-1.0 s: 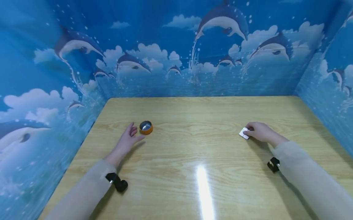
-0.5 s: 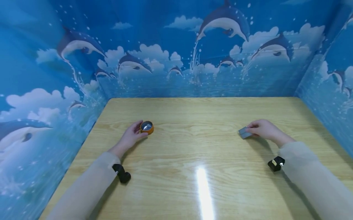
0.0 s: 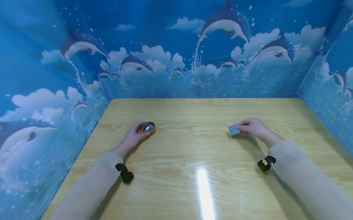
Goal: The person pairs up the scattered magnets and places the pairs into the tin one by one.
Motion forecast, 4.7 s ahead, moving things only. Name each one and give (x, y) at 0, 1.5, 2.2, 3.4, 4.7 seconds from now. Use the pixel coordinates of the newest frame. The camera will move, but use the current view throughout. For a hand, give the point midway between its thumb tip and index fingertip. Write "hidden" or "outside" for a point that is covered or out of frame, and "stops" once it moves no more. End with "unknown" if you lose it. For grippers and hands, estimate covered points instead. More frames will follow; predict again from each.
pair of flat silver magnets: (234, 130) (206, 128) (194, 128) (174, 127) (153, 130)
right hand: (236, 126) (208, 126) (197, 126) (177, 126) (157, 128)

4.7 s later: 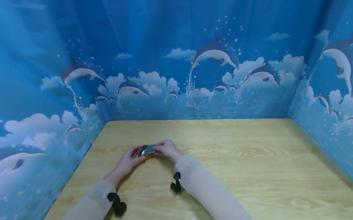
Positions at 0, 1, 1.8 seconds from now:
right hand: (152, 148) (150, 150) (166, 147)

